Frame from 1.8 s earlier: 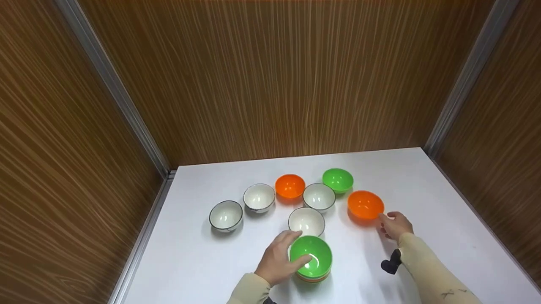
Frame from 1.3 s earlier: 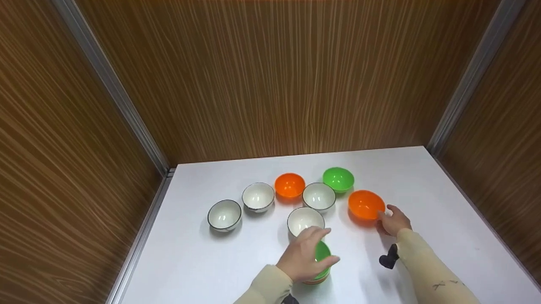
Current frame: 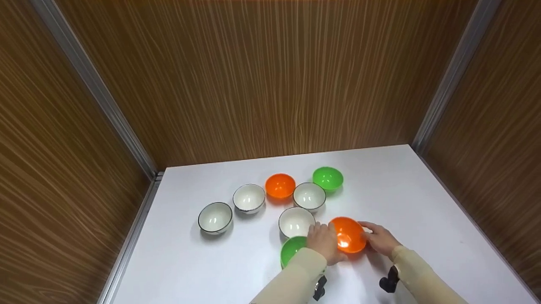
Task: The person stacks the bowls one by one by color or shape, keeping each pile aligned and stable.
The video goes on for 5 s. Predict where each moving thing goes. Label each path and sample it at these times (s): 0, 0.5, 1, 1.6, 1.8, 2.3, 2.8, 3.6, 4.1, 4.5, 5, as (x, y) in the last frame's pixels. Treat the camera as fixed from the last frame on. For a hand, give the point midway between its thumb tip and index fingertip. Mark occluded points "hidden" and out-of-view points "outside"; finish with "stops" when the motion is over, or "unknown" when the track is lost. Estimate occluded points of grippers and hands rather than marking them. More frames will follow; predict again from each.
orange plastic bowl: (348, 235) (351, 237) (348, 229) (328, 224) (320, 224) (307, 229) (300, 243) (301, 254) stops
left hand: (344, 237) (345, 236) (342, 227) (320, 222) (313, 223) (298, 228) (293, 242) (296, 253) stops
right hand: (363, 225) (362, 228) (359, 221) (342, 224) (335, 223) (323, 228) (316, 241) (315, 253) (315, 255) (316, 255) (337, 215)

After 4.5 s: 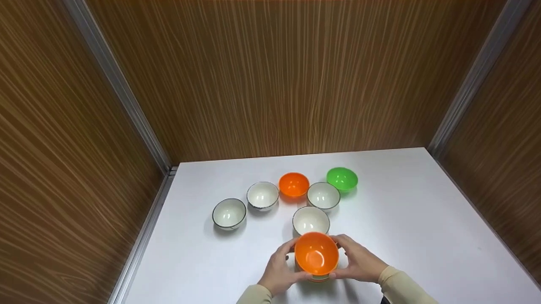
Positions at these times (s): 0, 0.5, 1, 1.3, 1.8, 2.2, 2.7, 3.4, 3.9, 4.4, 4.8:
green plastic bowl: (342, 180) (342, 180) (342, 180) (342, 180) (342, 180) (342, 178) (345, 178) (355, 183) (351, 189) (337, 202) (328, 217)
left hand: (311, 251) (308, 253) (302, 243) (300, 242) (301, 243) (301, 243) (312, 249) (317, 253) stops
right hand: (331, 254) (353, 215) (368, 187) (365, 188) (359, 186) (355, 185) (358, 186) (369, 191) (366, 199) (355, 208) (346, 219)

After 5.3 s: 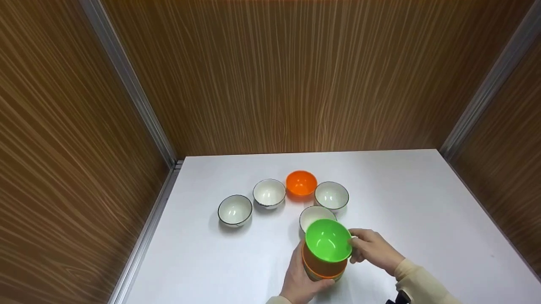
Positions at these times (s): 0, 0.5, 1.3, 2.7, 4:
green plastic bowl: (329, 241) (327, 249) (325, 253) stops
right hand: (348, 236) (345, 241) (342, 241) (342, 239) (343, 183)

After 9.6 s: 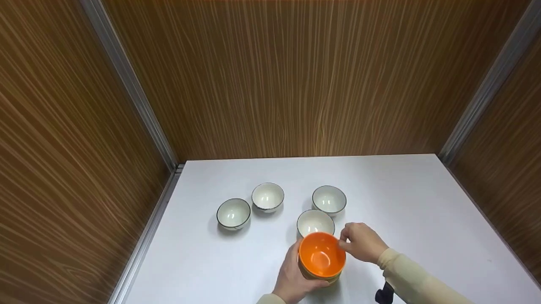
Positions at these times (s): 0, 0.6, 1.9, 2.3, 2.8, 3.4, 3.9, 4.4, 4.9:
orange plastic bowl: (322, 254) (322, 255) (322, 255) (331, 255) (353, 249) (365, 233) (368, 220) (372, 213) (374, 205)
stack of green and orange bowls: hidden hidden (320, 283) (328, 282) (349, 275) (360, 258) (363, 244) (366, 236) (369, 227)
left hand: (321, 255) (320, 255) (302, 255) (314, 258) (332, 253) (346, 244) (354, 233) (361, 232) (366, 227)
right hand: (345, 242) (345, 242) (346, 253) (350, 255) (367, 250) (381, 239) (385, 233) (384, 227) (388, 220)

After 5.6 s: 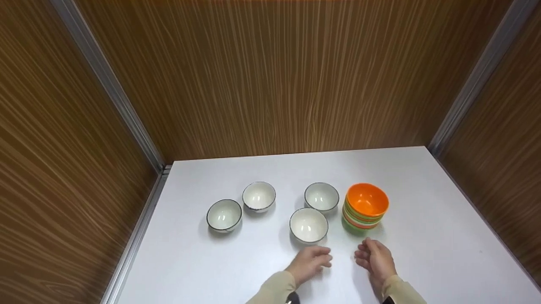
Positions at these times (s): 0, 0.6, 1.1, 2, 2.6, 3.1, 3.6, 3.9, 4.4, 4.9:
white bowl with dark rim: (309, 225) (309, 225) (308, 226) (308, 227) (304, 237) (304, 250) (306, 259) stops
left hand: (335, 250) (297, 235) (295, 224) (296, 221) (293, 231) (292, 242) (292, 252) (292, 254) (293, 254) (290, 247)
right hand: (368, 237) (338, 227) (331, 220) (328, 220) (324, 231) (324, 247) (326, 256) stops

